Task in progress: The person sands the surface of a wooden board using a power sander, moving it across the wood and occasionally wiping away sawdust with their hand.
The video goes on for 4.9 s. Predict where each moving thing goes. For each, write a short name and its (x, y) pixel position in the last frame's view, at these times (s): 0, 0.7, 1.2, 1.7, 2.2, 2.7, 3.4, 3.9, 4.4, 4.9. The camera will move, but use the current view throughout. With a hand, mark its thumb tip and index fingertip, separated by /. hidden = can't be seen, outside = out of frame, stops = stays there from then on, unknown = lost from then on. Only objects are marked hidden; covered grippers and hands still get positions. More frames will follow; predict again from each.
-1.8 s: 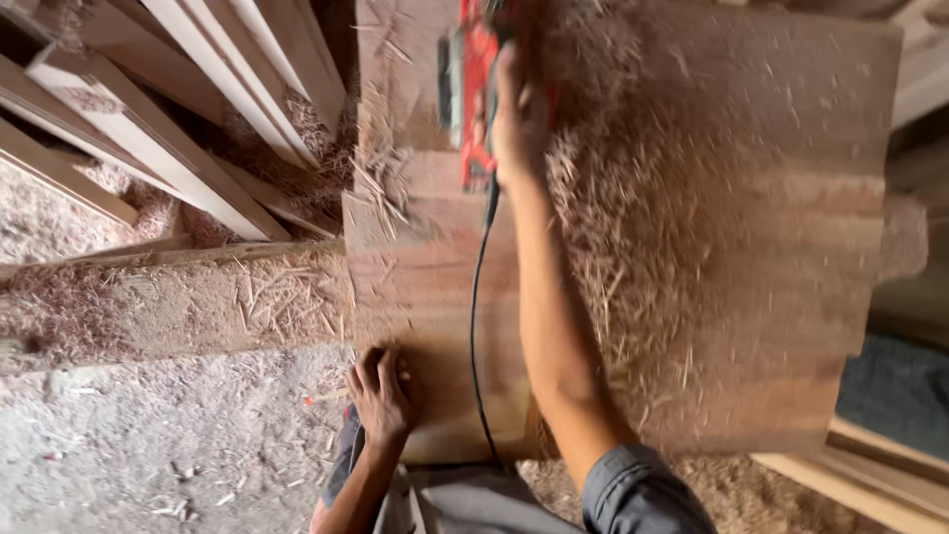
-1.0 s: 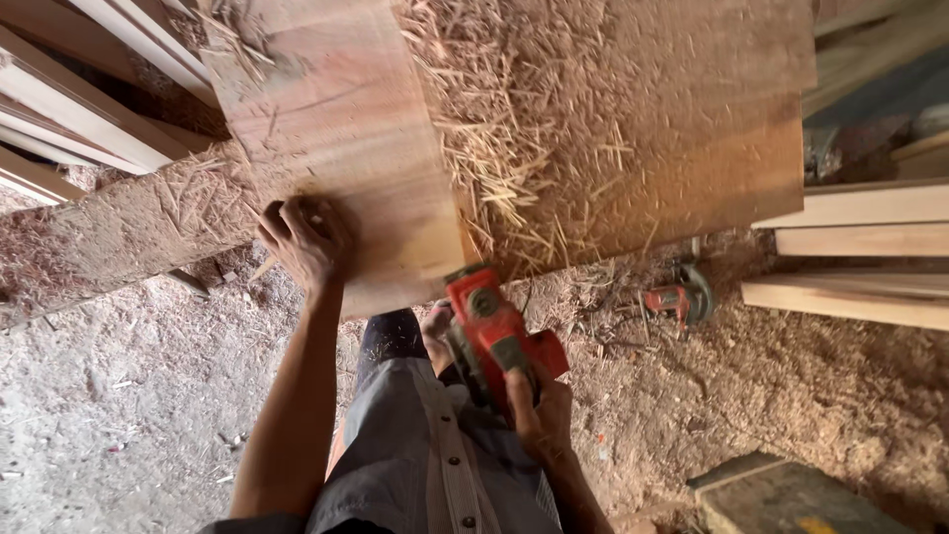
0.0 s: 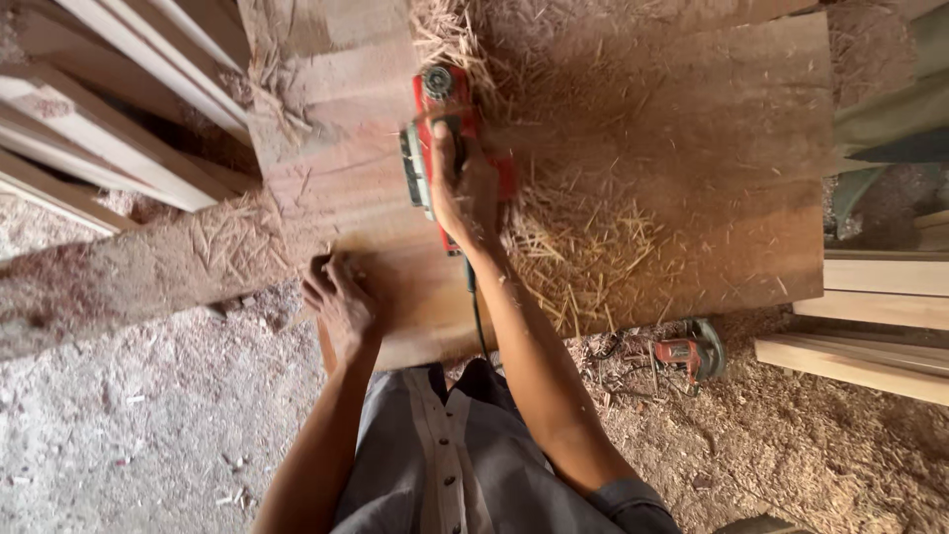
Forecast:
red electric planer: (449, 156) (414, 6) outside outside (433, 158) (487, 342) (485, 332) (483, 320) (477, 319) (490, 330)
small thin wooden stick: (293, 334) (297, 321) (293, 303) (293, 314) (293, 326) (285, 328) (287, 321) (273, 309) stops
left hand: (356, 274)/(340, 258) (351, 282)/(338, 264) (352, 270)/(336, 247) (348, 268)/(333, 246) (352, 277)/(330, 256) (341, 268)/(323, 253) (336, 265)/(326, 249) (321, 248)/(297, 217) (312, 243)/(295, 215) (307, 247)/(292, 217)
right hand: (441, 130)/(442, 143) outside outside outside (443, 156)/(433, 186) (494, 360)/(505, 320) (488, 344)/(503, 307) (481, 334)/(497, 298) (505, 311)/(503, 304) (600, 208)/(646, 186)

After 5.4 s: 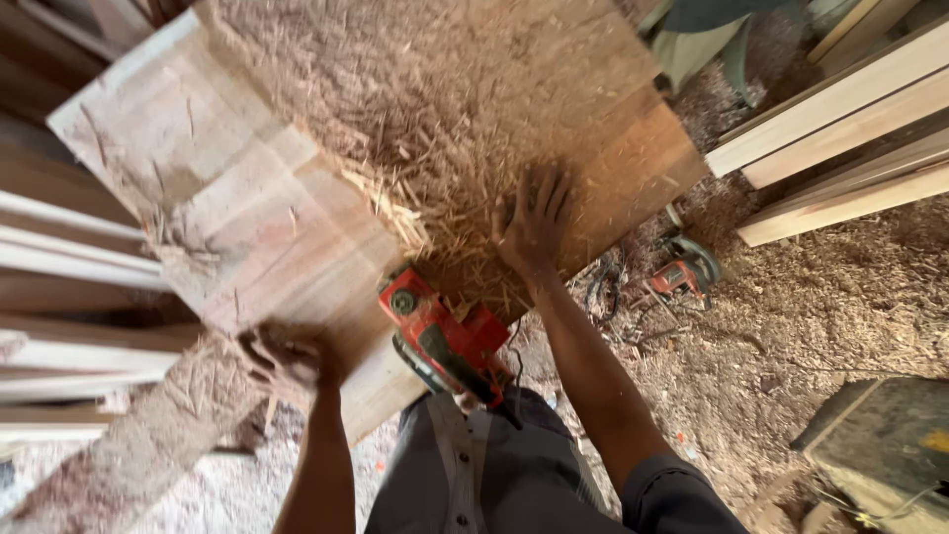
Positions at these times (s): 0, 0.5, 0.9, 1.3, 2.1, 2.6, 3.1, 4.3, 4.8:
red electric planer: (442, 341) (442, 341) (447, 350) (448, 344) (320, 198) (255, 77) (333, 216) (352, 237) (266, 111)
small thin wooden stick: (271, 411) (279, 406) (280, 418) (284, 415) (277, 416) (275, 412) (282, 429) (279, 433) (275, 426)
left hand: (284, 339)/(261, 326) (295, 341)/(267, 323) (294, 346)/(268, 330) (298, 346)/(268, 331) (313, 357)/(270, 339) (319, 355)/(277, 334) (314, 362)/(277, 344) stops
right hand: (501, 202)/(530, 165) (534, 323)/(528, 311) (456, 383)/(457, 363) (450, 367)/(454, 357) (288, 176)/(305, 192) (206, 18)/(229, 54) (324, 202)/(355, 244) (326, 222)/(327, 215) (204, 50)/(242, 73)

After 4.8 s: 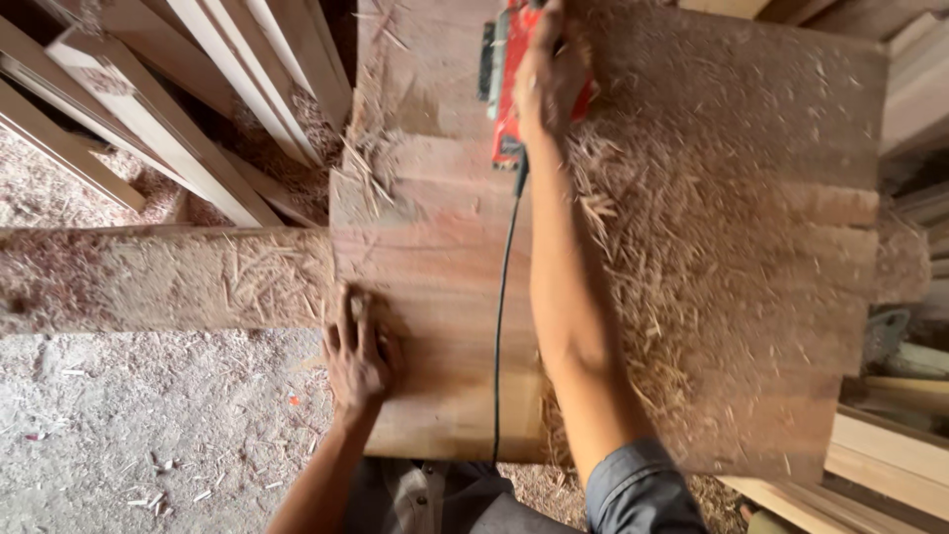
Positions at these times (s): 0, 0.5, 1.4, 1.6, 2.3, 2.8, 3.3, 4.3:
red electric planer: (528, 77) (530, 26) outside outside (566, 502) (562, 519) outside (596, 513)
small thin wooden stick: (314, 362) hidden hidden hidden (521, 459) (413, 404) hidden hidden
left hand: (380, 330)/(366, 294) (382, 331)/(367, 296) (352, 344)/(358, 335) (328, 374)/(334, 356) (530, 441)/(527, 435) (440, 324)/(444, 338) (593, 437)/(608, 440) (450, 79)/(442, 72)
right hand: (555, 2)/(544, 31) outside/(536, 6) outside outside outside/(518, 527) outside outside outside

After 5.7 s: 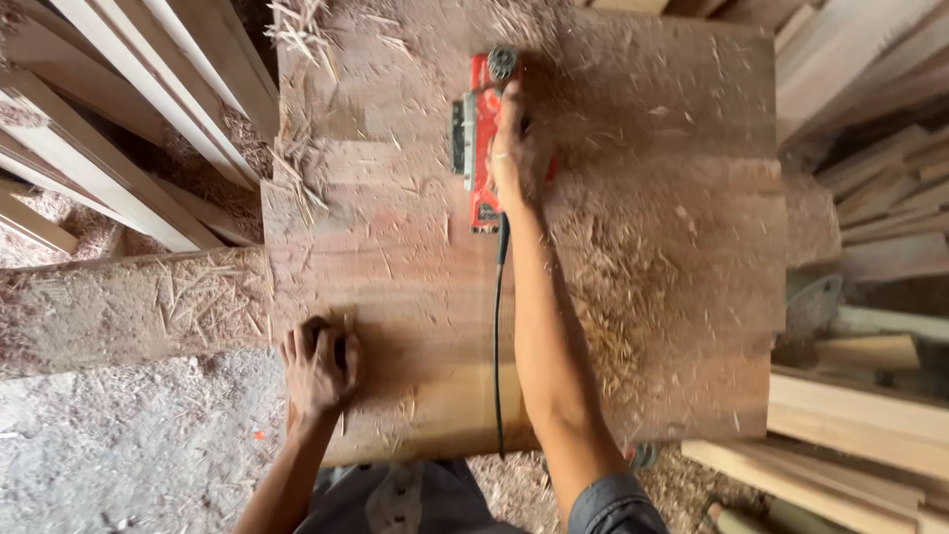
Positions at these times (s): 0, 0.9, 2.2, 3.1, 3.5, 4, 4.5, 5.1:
red electric planer: (495, 141) (493, 209) (502, 326) (482, 42) (482, 64) (521, 401) (530, 530) (505, 190)
small thin wooden stick: (346, 412) (345, 438) (351, 456) (351, 443) (349, 452) (353, 461) (355, 444) (357, 456)
left hand: (352, 342)/(338, 335) (344, 357)/(333, 350) (348, 372)/(340, 366) (354, 361)/(346, 347) (353, 368)/(346, 358) (346, 375)/(335, 370) (343, 363)/(332, 360) (355, 365)/(345, 362)
right hand: (513, 90)/(503, 140) (511, 178)/(489, 206) (521, 312)/(493, 316) outside/(492, 22) (502, 7)/(490, 52) (531, 409)/(501, 411) outside (522, 156)/(502, 161)

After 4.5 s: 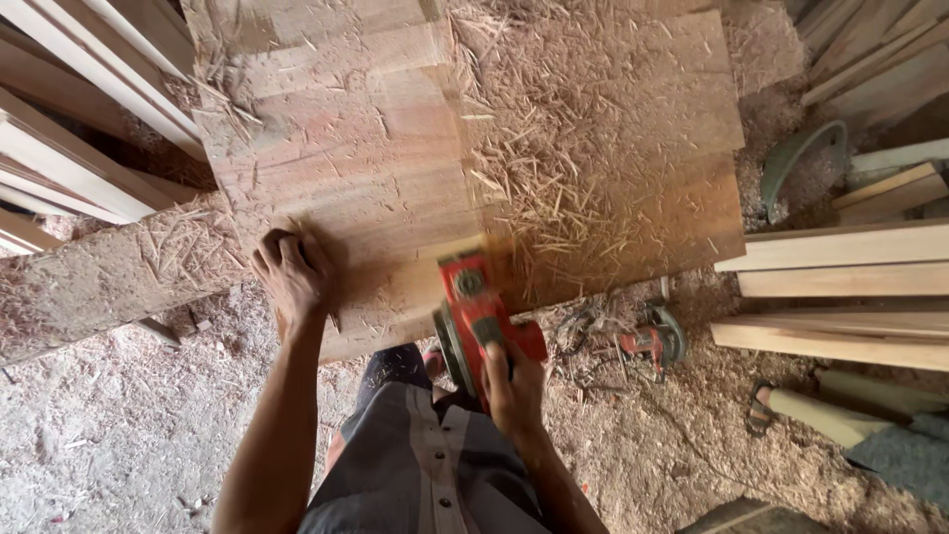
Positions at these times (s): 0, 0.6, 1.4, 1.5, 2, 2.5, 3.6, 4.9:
red electric planer: (482, 326) (404, 33) outside (384, 29) (513, 354) (495, 243) outside (479, 190)
small thin wooden stick: (334, 316) (325, 302) (335, 300) (338, 306) (367, 310) (394, 314) (378, 264) (390, 311)
left hand: (305, 238)/(299, 245) (311, 229)/(303, 229) (318, 233)/(311, 232) (319, 235)/(312, 235) (320, 236)/(312, 247) (366, 244)/(352, 237) (370, 209)/(356, 205) (372, 231)/(352, 216)
right hand: (492, 344)/(478, 352) outside/(400, 13) outside (388, 1)/(366, 8) (533, 375)/(519, 393) (511, 240)/(499, 271) outside (496, 175)/(481, 222)

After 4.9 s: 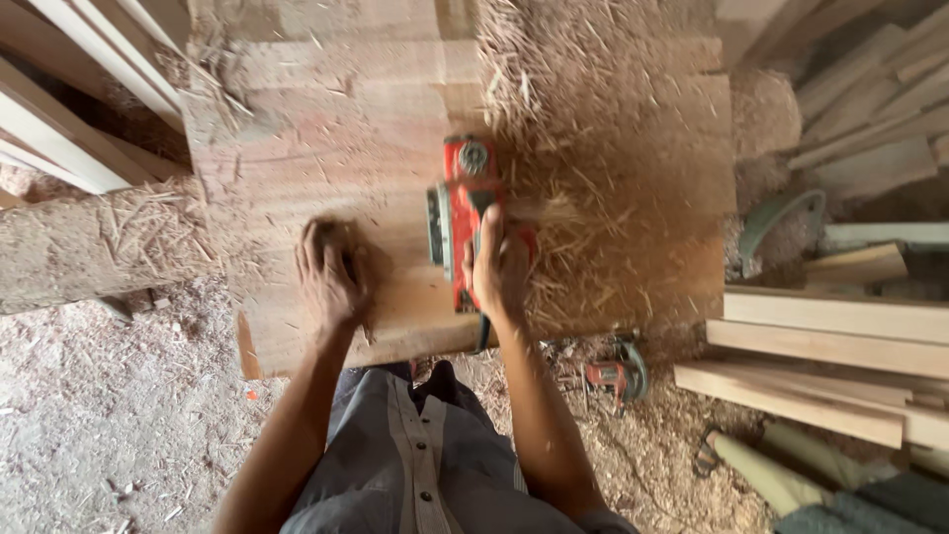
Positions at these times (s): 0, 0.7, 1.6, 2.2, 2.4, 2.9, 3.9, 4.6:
red electric planer: (474, 223) outside (476, 167) (489, 338) (477, 226) outside (490, 292) (521, 275)
small thin wooden stick: (366, 329) (368, 302) (376, 319) (372, 339) (373, 335) (377, 307) (375, 331) (413, 330)
left hand: (358, 245)/(338, 226) (366, 226)/(352, 206) (370, 244)/(355, 227) (363, 253)/(345, 240) (366, 252)/(348, 240) (373, 231)/(356, 220) (366, 249)/(350, 232) (401, 249)/(387, 240)
right hand: (494, 212)/(472, 254) outside (488, 176)/(480, 201) (509, 360)/(481, 370) (492, 224)/(470, 264) outside (511, 315)/(487, 321) (543, 278)/(520, 309)

